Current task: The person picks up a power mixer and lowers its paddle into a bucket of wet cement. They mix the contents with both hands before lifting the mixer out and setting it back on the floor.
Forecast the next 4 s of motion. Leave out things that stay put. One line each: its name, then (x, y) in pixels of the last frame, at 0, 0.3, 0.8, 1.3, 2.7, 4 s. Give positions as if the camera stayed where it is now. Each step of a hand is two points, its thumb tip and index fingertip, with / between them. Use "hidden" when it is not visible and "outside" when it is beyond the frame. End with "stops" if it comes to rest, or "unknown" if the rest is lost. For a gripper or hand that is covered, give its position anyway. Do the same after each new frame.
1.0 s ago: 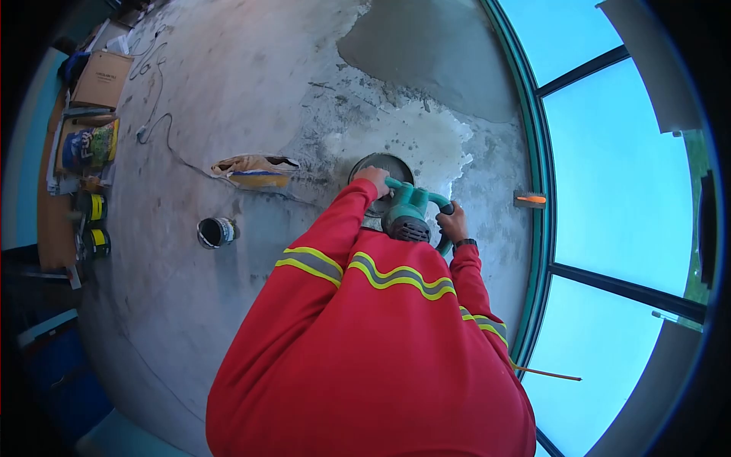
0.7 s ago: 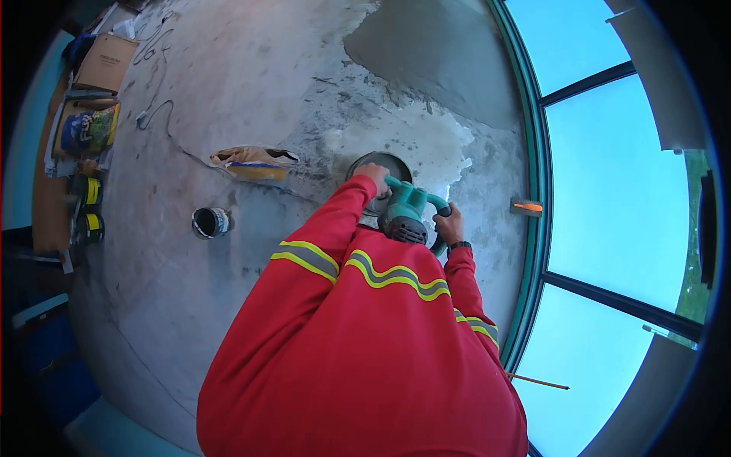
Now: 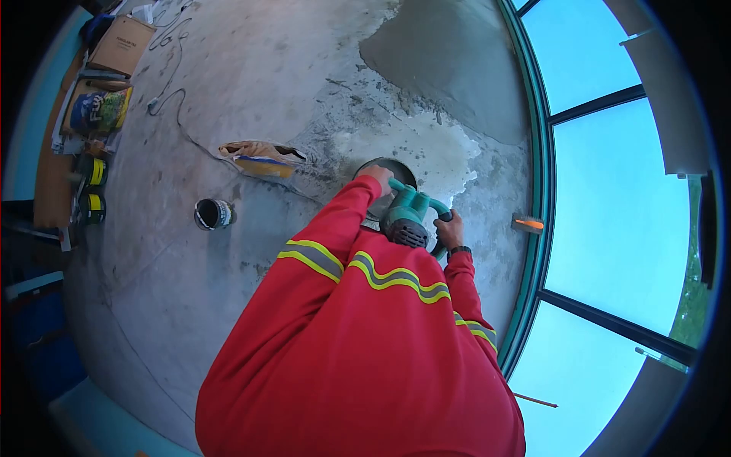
left hand: (387, 190)/(388, 184) (388, 192)/(388, 185) (387, 196)/(385, 188) (381, 198)/(383, 190) (383, 192)/(383, 187) (375, 203)/(372, 195)

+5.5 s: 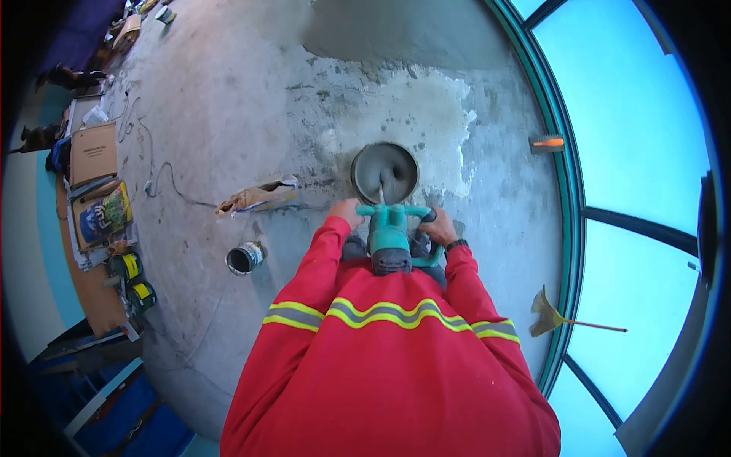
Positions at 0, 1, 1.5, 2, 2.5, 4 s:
left hand: (360, 216)/(358, 208) (365, 215)/(361, 208) (366, 215)/(363, 205) (368, 213)/(362, 205) (365, 213)/(362, 201) (362, 239)/(347, 221)

